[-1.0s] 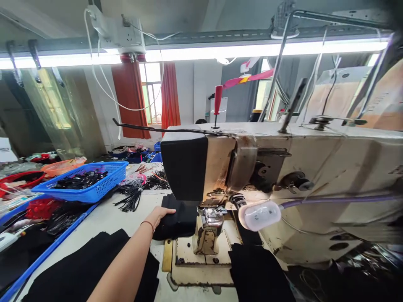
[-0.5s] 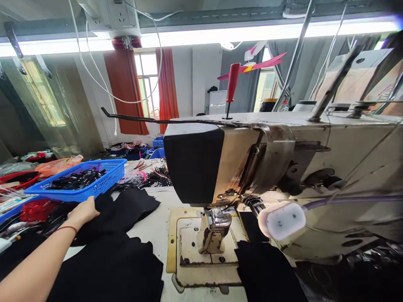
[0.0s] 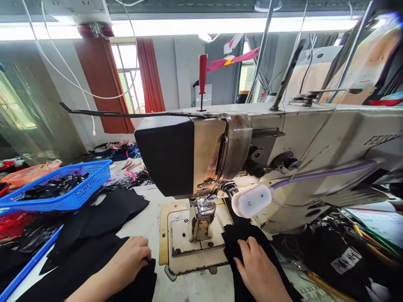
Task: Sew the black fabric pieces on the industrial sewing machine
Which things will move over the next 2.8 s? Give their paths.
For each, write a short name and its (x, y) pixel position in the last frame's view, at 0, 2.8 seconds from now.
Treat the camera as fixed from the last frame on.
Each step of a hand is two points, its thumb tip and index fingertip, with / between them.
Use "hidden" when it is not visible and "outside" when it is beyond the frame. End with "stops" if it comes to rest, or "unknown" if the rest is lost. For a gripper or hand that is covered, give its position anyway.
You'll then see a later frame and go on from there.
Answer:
left hand: (143, 267)/(151, 266) (205, 235)/(196, 237)
right hand: (241, 253)/(237, 246) (220, 266)/(221, 274)

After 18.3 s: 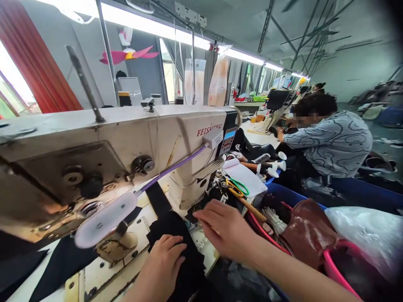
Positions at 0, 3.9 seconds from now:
left hand: (179, 255)/(189, 247) outside
right hand: (197, 224)/(193, 219) (187, 231)/(185, 232)

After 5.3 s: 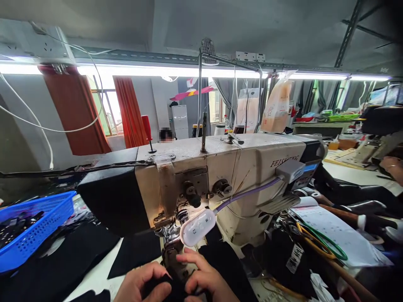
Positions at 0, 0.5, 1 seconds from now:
pair of black fabric pieces: (171, 286) (168, 290) (166, 297)

